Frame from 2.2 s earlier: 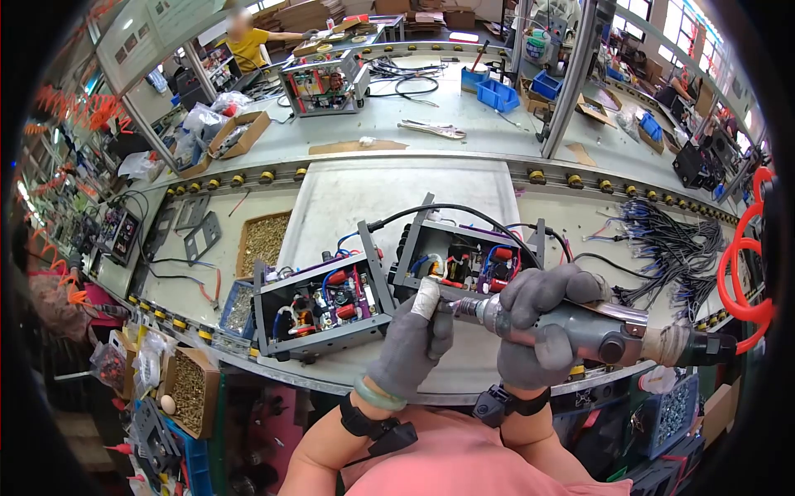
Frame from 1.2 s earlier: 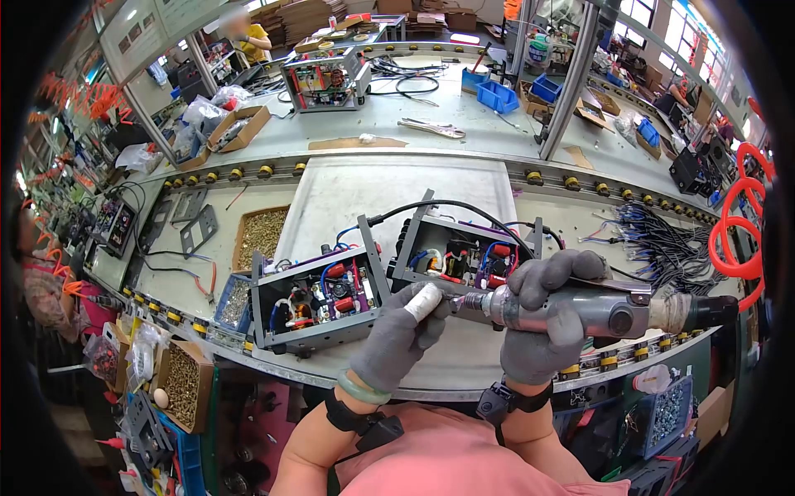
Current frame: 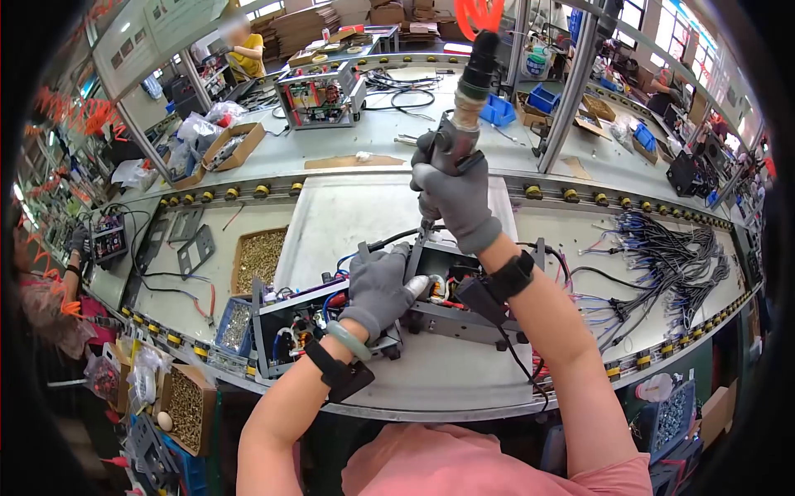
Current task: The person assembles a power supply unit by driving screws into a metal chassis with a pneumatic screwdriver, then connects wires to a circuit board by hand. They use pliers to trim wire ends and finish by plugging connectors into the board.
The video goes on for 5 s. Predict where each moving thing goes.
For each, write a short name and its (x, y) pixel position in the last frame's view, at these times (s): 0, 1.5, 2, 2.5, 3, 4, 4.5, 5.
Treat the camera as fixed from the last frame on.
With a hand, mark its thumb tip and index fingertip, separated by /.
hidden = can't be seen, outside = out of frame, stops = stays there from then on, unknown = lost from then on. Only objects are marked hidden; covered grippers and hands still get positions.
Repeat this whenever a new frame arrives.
pneumatic screwdriver: (457, 143) (429, 151) (436, 145) (626, 241) (596, 242) (673, 378) (650, 394) (627, 389)
gray framed power supply unit: (470, 291) (470, 291) (470, 291) (470, 291) (476, 308) (466, 292) (450, 285) (437, 281)
left hand: (423, 277)/(404, 251) (422, 278)/(405, 253) (423, 279)/(405, 254) (424, 279)/(421, 237) (423, 284)/(419, 253) (423, 277)/(422, 244) (418, 263)/(414, 233) (429, 271)/(425, 249)
right hand: (418, 166)/(421, 145) (399, 181)/(399, 164) (401, 183)/(402, 164) (541, 280)/(551, 216) (531, 259)/(545, 212) (646, 378)/(661, 353) (631, 393)/(647, 371) (601, 389)/(621, 368)

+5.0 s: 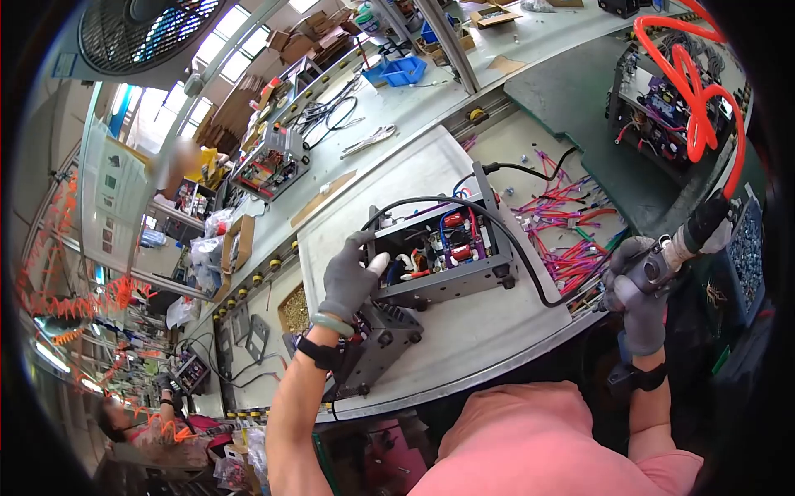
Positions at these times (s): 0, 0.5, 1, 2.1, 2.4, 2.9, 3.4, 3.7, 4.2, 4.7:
pneumatic screwdriver: (652, 268) (662, 277) (673, 289) (585, 241) (597, 254) (593, 244) (548, 260) (600, 273) (687, 297) (752, 318)
gray framed power supply unit: (437, 250) (231, 365) stops
white work pallet: (416, 260) (416, 260) (410, 248) (235, 347) stops
dark green work pallet: (609, 118) (609, 118) (609, 118) (609, 118) (609, 118) (609, 118) (609, 118) (609, 118) (609, 118) (638, 132)
black power cord: (484, 213) (484, 213) (484, 213) (348, 301) (340, 318) (327, 323) (291, 351) (199, 310) hidden hidden
left hand: (384, 257)/(373, 242) (419, 291)/(426, 262) (551, 280)/(546, 272) (318, 331)/(317, 318) (307, 340)/(307, 338) (306, 349)/(305, 346) (326, 338)/(323, 329) (215, 351)/(198, 356) (329, 292)/(313, 279) (619, 215)/(621, 218)
right hand: (619, 282)/(630, 246) (624, 290)/(637, 261) (638, 302)/(652, 269) (560, 262)/(559, 239) (558, 271)/(557, 246) (567, 263)/(568, 245) (524, 274)/(523, 266) (467, 265)/(463, 255) (535, 285)/(531, 267) (732, 305)/(743, 288)

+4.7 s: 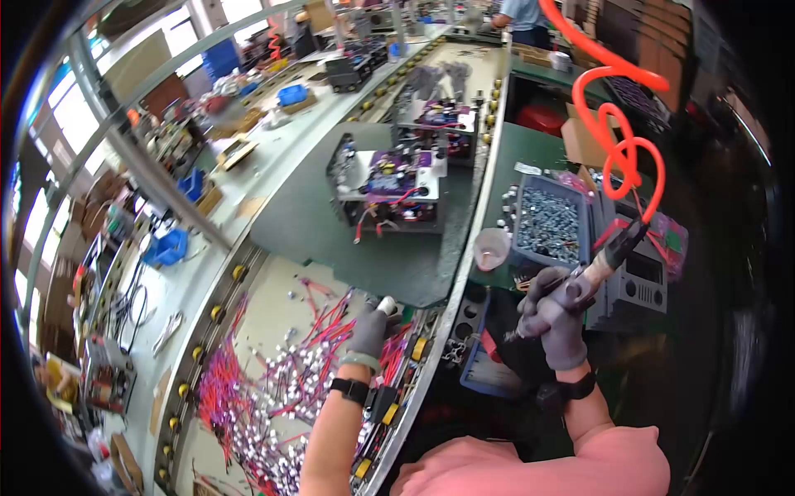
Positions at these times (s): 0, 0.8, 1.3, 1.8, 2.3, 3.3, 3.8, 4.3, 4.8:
pneumatic screwdriver: (574, 291) (495, 237) (489, 230) stops
dark green work pallet: (373, 217) (336, 256) (272, 423) stops
open chassis with purple circuit board: (388, 186) (388, 186) (245, 447) (234, 491) outside outside stops
open chassis with purple circuit board: (437, 124) (437, 124) (323, 329) (266, 361) (266, 407) stops
red and green handled pliers: hidden hidden hidden hidden hidden (382, 327) (356, 453) outside outside
left hand: (389, 301)/(395, 300) (356, 363)/(358, 358) (181, 419)/(169, 409) (183, 484)/(183, 485) outside outside outside outside outside
right hand: (539, 306)/(543, 282) (480, 245)/(485, 223) (376, 392)/(401, 321) (340, 358)/(331, 322) (388, 319)/(369, 308) (390, 311)/(391, 309) (386, 453)/(343, 436) outside/(325, 493) outside

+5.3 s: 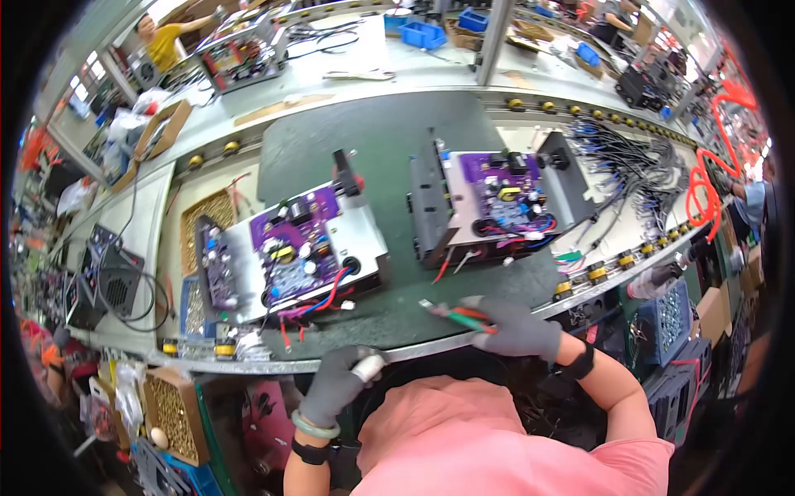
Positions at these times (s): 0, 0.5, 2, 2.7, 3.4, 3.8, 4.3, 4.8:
open chassis with purple circuit board: (292, 252) (292, 252) (292, 252) (292, 252) (309, 251) (312, 252) (312, 253) (319, 243)
red and green handled pliers: (460, 316) (488, 282) hidden hidden hidden hidden hidden hidden
left hand: (379, 356)/(382, 360) (463, 271)/(458, 258) (311, 316)/(305, 322) (215, 252)/(197, 219) (287, 234)/(280, 211) (288, 233)/(281, 215) (281, 227)/(277, 213) (281, 279)/(268, 221)
right hand: (473, 338)/(462, 304) (497, 307)/(488, 290) (365, 161)/(352, 130) (349, 194)/(340, 183) (353, 185)/(345, 186) (356, 187)/(353, 183) (336, 240)/(317, 227) (373, 262)/(365, 245)

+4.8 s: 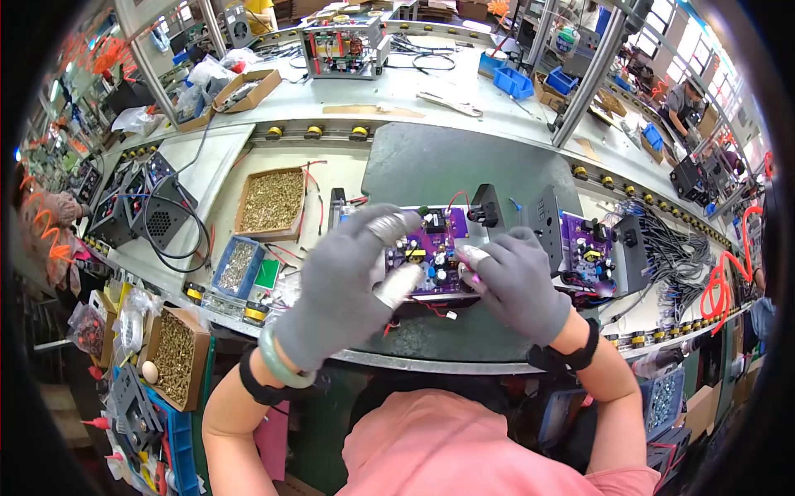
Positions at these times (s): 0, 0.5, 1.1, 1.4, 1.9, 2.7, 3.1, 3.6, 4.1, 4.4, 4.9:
open chassis with purple circuit board: (422, 252) (422, 252) (422, 252) (422, 252) (422, 252) (422, 252) (412, 252) (404, 251) (414, 255) stops
left hand: (402, 268)/(416, 216) (439, 263)/(441, 254) (422, 275)/(429, 268) (449, 251)/(461, 227) (437, 272)/(439, 258) (448, 275)/(441, 246) (378, 231)/(376, 217) (376, 233)/(375, 216) (428, 251)/(420, 240) (454, 220)/(442, 226) (387, 215)/(377, 188)
right hand: (467, 277)/(466, 261) (462, 260)/(458, 256) (462, 291)/(459, 279) (462, 276)/(458, 264) (463, 277)/(463, 267) (466, 257)/(475, 257) (446, 248)/(462, 247) (450, 250)/(457, 248) (453, 258)/(464, 250) (468, 252)/(470, 244) (469, 234)/(467, 235)

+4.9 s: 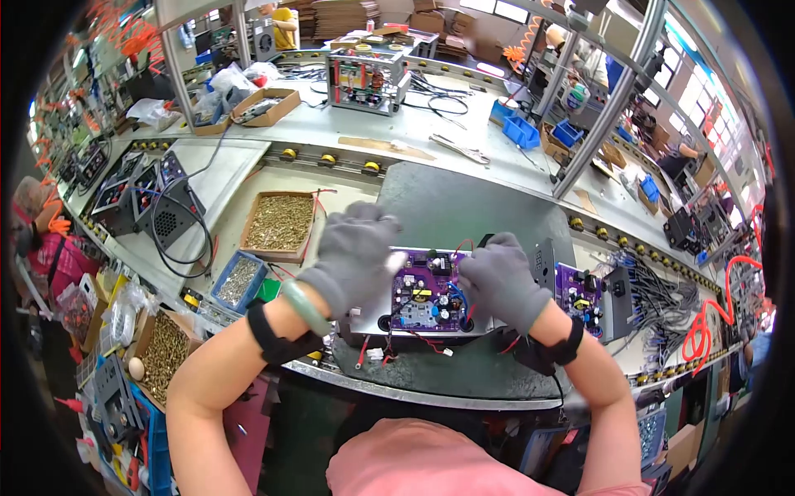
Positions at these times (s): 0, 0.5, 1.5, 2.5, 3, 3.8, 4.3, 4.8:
left hand: (400, 254)/(393, 228) (380, 264)/(377, 249) (412, 269)/(400, 254) (391, 283)/(397, 276) (372, 246)/(387, 255) (366, 247)/(383, 252) stops
right hand: (471, 278)/(470, 279) (470, 283)/(473, 283) (460, 281)/(461, 279) (412, 297)/(401, 268) (378, 309)/(375, 293) (365, 307)/(362, 292) (374, 314)/(377, 309) (377, 319)/(384, 316)

